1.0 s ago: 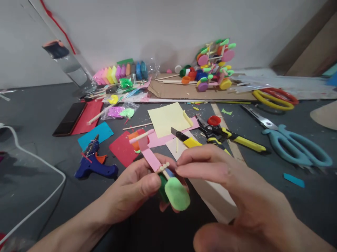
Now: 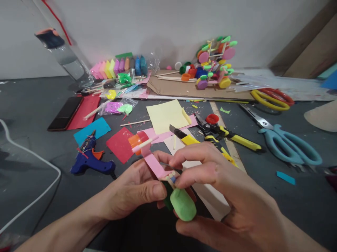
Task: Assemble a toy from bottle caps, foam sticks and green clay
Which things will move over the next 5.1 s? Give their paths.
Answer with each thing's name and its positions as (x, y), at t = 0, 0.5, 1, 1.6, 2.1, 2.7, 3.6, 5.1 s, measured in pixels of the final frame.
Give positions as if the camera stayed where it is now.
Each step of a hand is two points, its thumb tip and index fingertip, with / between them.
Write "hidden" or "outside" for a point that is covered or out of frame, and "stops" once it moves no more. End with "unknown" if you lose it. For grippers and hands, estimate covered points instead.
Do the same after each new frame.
left hand: (167, 188)/(178, 169) (168, 182)/(178, 175) (169, 191)/(185, 178) (176, 193)/(194, 181) (172, 192)/(189, 182) (175, 194)/(189, 188) (168, 193)/(185, 180) (167, 185)/(183, 177)
right hand: (173, 224)/(175, 187) (173, 224)/(176, 189) (172, 227)/(173, 190) (173, 236)/(178, 199) (177, 237)/(176, 200) (173, 231)/(175, 206) (178, 210)/(171, 201) (172, 228)/(173, 183)

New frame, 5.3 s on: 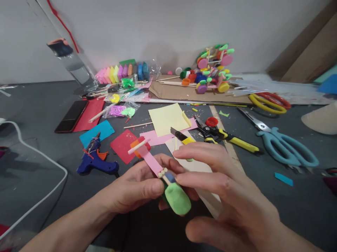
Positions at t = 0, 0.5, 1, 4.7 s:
toy bike of bottle caps, sticks and pink foam: (157, 168) (160, 177) (161, 181) (158, 167)
left hand: (164, 181)/(183, 176) (164, 193)/(185, 192) (165, 201)/(174, 191) (166, 178)/(178, 177)
right hand: (183, 224)/(176, 183) (178, 240)/(175, 192) outside/(174, 191) (193, 230)/(183, 189)

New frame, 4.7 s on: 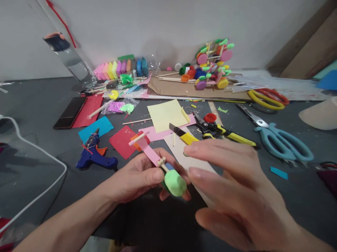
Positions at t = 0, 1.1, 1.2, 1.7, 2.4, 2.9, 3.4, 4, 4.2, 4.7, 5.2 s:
toy bike of bottle caps, sticks and pink foam: (156, 160) (99, 132) (100, 133) (84, 132) (69, 126) (87, 133) (123, 144) (130, 150) (126, 150) stops
yellow utility knife: (190, 139) (193, 143) (191, 143) (188, 139) (195, 151) stops
flattened oval of green clay: hidden hidden hidden hidden hidden (149, 125) (163, 126) (147, 140) (146, 141) (143, 145) (142, 145)
left hand: (164, 169)/(175, 169) (124, 126)/(125, 120) (128, 129)/(127, 122) (111, 126)/(116, 120) (96, 118)/(97, 110) (112, 125)/(120, 120) (149, 142)/(154, 139) (151, 160)/(156, 144) (150, 155)/(156, 146) (149, 152)/(162, 138) (151, 149)/(165, 141)
right hand: (189, 218)/(180, 179) (187, 140)/(185, 143) (184, 148)/(184, 151) (184, 151)/(187, 153) (133, 148)/(131, 141) (147, 126)/(146, 126) (166, 116)/(160, 121) (146, 141)/(142, 133) (147, 142)/(140, 134) (147, 150)/(132, 136) (146, 152)/(131, 141)

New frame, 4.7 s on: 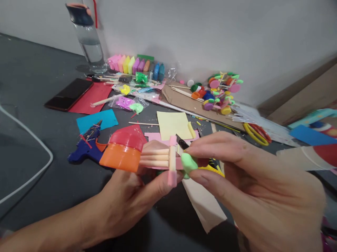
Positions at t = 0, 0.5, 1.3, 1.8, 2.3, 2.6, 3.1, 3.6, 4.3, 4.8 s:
toy bike of bottle caps, sticks and pink foam: (150, 158) (152, 158) (158, 161) (158, 160) (158, 159) (160, 161) (159, 160) (156, 163) (155, 163) (146, 166)
flattened oval of green clay: (189, 162) (187, 163) (191, 170) (180, 164) (183, 167) (185, 171) (182, 167) (190, 173) (194, 176) (184, 174)
left hand: (180, 168)/(196, 156) (182, 165)/(198, 160) (174, 166)/(191, 179) (173, 161)/(189, 175) (173, 164)/(190, 181) (176, 165)/(192, 182) (178, 165)/(193, 177) (179, 171)/(193, 176) (181, 172)/(186, 180) (159, 168)/(166, 168)
right hand: (188, 168)/(181, 152) (185, 169)/(177, 156) (191, 180)/(185, 160) (210, 177)/(193, 154) (205, 187)/(190, 161) (204, 182)/(186, 163) (216, 191)/(200, 160) (196, 186)/(191, 166) (200, 194)/(190, 168) (191, 187)/(182, 166)

